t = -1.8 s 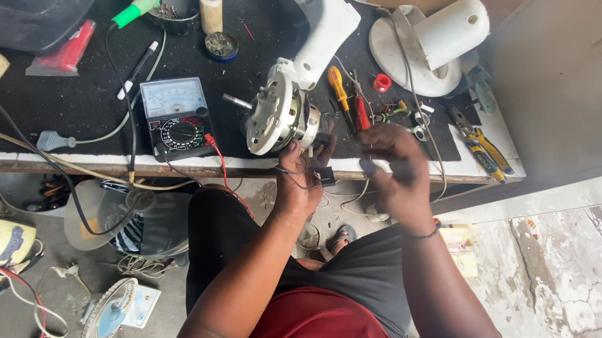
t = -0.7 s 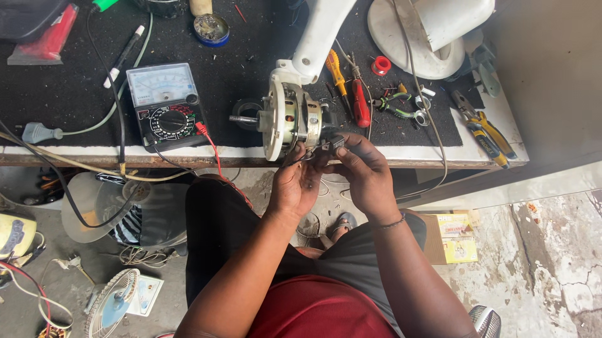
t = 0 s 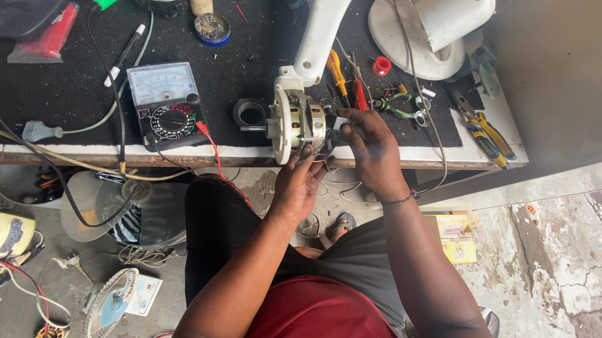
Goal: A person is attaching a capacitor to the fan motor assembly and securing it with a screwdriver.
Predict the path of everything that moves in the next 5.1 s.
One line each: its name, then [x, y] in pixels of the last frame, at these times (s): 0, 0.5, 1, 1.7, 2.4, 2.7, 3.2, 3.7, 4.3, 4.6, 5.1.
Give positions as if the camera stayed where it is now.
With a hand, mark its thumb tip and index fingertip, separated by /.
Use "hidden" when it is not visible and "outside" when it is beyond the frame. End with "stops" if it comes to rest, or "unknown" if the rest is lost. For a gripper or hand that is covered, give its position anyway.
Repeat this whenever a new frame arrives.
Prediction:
fan motor assembly with white neck: [297, 118] [316, 122] [302, 100] stops
small black capacitor with wires: [341, 124] [357, 123] [358, 123] [358, 123] [360, 125] [360, 124] [360, 122] hidden hidden hidden hidden
left hand: [313, 150]/[315, 146] [337, 144]/[343, 149] [269, 156]/[272, 162] [221, 85]/[239, 71] [232, 94]/[238, 87] [241, 90]/[246, 83] [264, 93]/[262, 90] [374, 113]/[378, 114] [377, 128]/[383, 131] [370, 124]/[376, 117] [370, 120]/[372, 101]
right hand: [345, 124]/[341, 110] [362, 126]/[357, 113] [360, 128]/[356, 115] [365, 124]/[360, 114] [366, 127]/[362, 116] [366, 127]/[362, 115] [365, 129]/[366, 115] [365, 127]/[373, 117] [365, 133]/[371, 125] [362, 132]/[377, 107] [373, 127]/[378, 118]

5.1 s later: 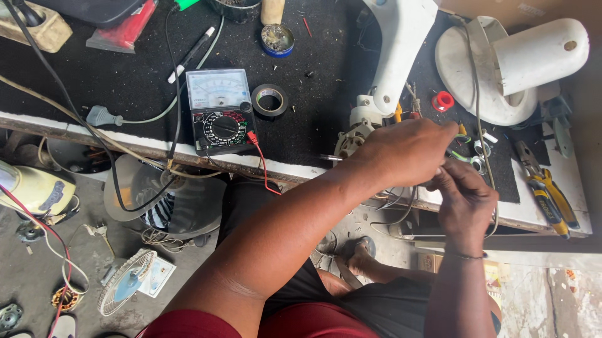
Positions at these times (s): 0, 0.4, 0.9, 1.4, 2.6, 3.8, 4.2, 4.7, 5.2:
small black capacitor with wires: hidden hidden hidden hidden [434, 183] [418, 177] [412, 173] [417, 170] [422, 173]
left hand: [434, 165]/[441, 145] [437, 154]/[440, 165] [439, 146]/[448, 160] [454, 161]/[466, 155] [434, 180]/[438, 166] [427, 169]/[440, 163] [421, 162]/[431, 164] [410, 173]/[416, 162] [424, 180]/[434, 168]
right hand: [432, 171]/[439, 162] [403, 90]/[398, 85] [302, 76]/[294, 78] [299, 74]/[293, 77] [433, 195]/[441, 185] [413, 184]/[439, 181] [407, 180]/[416, 182] [407, 180]/[414, 178] [409, 182]/[422, 178]

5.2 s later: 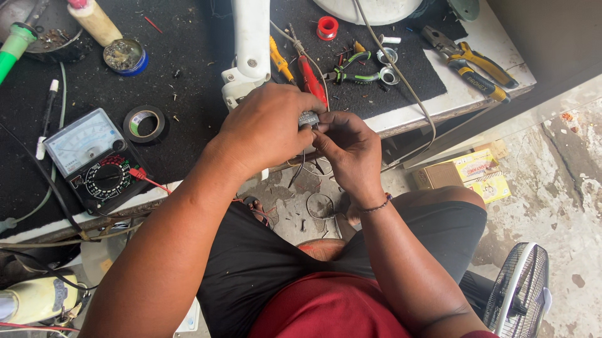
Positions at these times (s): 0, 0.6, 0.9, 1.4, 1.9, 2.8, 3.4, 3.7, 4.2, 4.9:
small black capacitor with wires: [309, 119] [307, 120] [306, 118] [305, 113] [305, 110] [314, 108] [312, 106] [311, 105] [314, 109] [311, 125]
red-handled screwdriver: [311, 79] [311, 79] [311, 79] [311, 79] [287, 93] [412, 200] [353, 211] [350, 213] [349, 217] [338, 216]
left hand: [308, 127]/[318, 108] [305, 131]/[319, 108] [307, 132]/[318, 115] [302, 123]/[314, 110] [301, 122]/[313, 106] [313, 123]/[320, 111] [313, 123]/[318, 111] [313, 123]/[318, 112] [318, 122]/[321, 113] [326, 123]/[324, 115]
right hand: [301, 134]/[314, 123] [314, 136]/[328, 121] [312, 136]/[325, 124] [329, 105]/[325, 90] [323, 94]/[333, 98] [440, 212]/[422, 173] [378, 203]/[375, 182] [378, 202]/[376, 180] [379, 199]/[371, 186] [380, 198]/[367, 189]

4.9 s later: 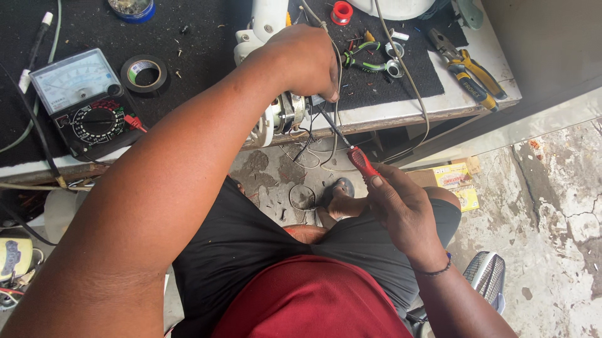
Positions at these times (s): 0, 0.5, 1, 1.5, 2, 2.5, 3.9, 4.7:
small black capacitor with wires: [317, 100] [316, 97] [315, 97] [318, 90] [326, 87] [330, 81] [332, 98] [326, 94]
red-handled screwdriver: [358, 158] [354, 158] [352, 155] [363, 143] [378, 135] [377, 136] [363, 91] [357, 93]
left hand: [332, 99]/[332, 92] [331, 99]/[333, 90] [329, 98]/[332, 90] [333, 90]/[332, 84] [343, 84]/[347, 81] [322, 94]/[340, 90] [324, 103]/[368, 40] [319, 101]/[319, 31]
right hand: [376, 177]/[364, 169] [371, 177]/[359, 169] [371, 174]/[358, 169] [384, 160]/[373, 154] [402, 147]/[387, 146] [402, 151]/[386, 144] [329, 108]/[335, 84] [322, 109]/[334, 86]

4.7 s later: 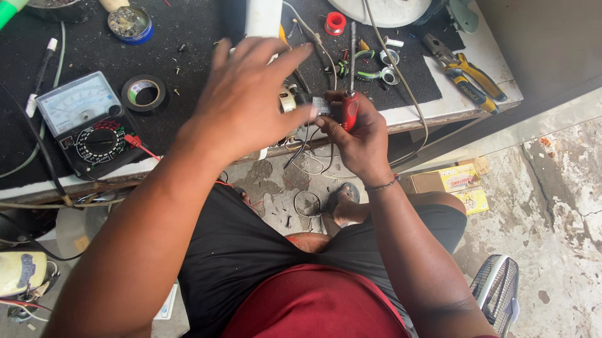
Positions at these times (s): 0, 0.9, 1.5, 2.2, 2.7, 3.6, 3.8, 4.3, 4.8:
fan motor assembly with white neck: [286, 101] [271, 110] [270, 106] [254, 105] [254, 107] [231, 56] [232, 58] stops
small black capacitor with wires: [321, 106] [310, 108] [326, 94] [317, 67] [304, 72] [291, 73] [288, 74] [285, 82] [280, 83]
red-handled screwdriver: [350, 105] [338, 105] [359, 92] [354, 60] [341, 61] [326, 55] [327, 61] [318, 76] [337, 63]
left hand: [313, 114]/[309, 47] [281, 157]/[258, 75] [277, 146]/[256, 82] [274, 139]/[231, 90] [273, 130]/[227, 89] [289, 91]/[295, 52] [288, 91]/[292, 58] [281, 100]/[294, 63] [285, 99]/[288, 69]
right hand: [317, 121]/[329, 98] [309, 118]/[319, 96] [322, 108]/[336, 84] [316, 85]/[329, 62] [302, 86]/[312, 58] [294, 86]/[305, 54] [296, 90]/[306, 48] [305, 92]/[308, 65] [300, 89]/[310, 55]

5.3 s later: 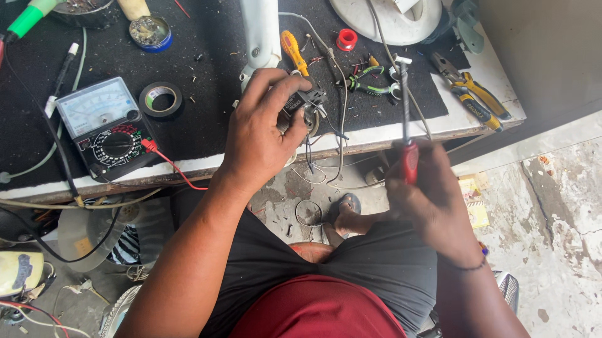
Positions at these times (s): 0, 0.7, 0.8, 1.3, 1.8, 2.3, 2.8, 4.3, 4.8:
fan motor assembly with white neck: [258, 71] [267, 67] [267, 66] [274, 60] [275, 61] [267, 63] [264, 64] [257, 67] [256, 70]
red-handled screwdriver: [409, 154] [359, 173] [360, 175] [361, 179] [356, 173] [346, 167] [344, 168] [342, 168] [350, 165]
left hand: [296, 113]/[306, 84] [297, 108]/[312, 82] [297, 108]/[314, 82] [299, 105]/[317, 78] [300, 100]/[309, 78] [299, 101]/[309, 76] stops
right hand: [391, 181]/[402, 159] [360, 200]/[361, 165] [359, 201]/[357, 170] [360, 204]/[361, 170] [357, 197]/[358, 167] [347, 194]/[350, 158] [343, 193]/[346, 162] [345, 186]/[345, 176] [353, 191]/[368, 160]

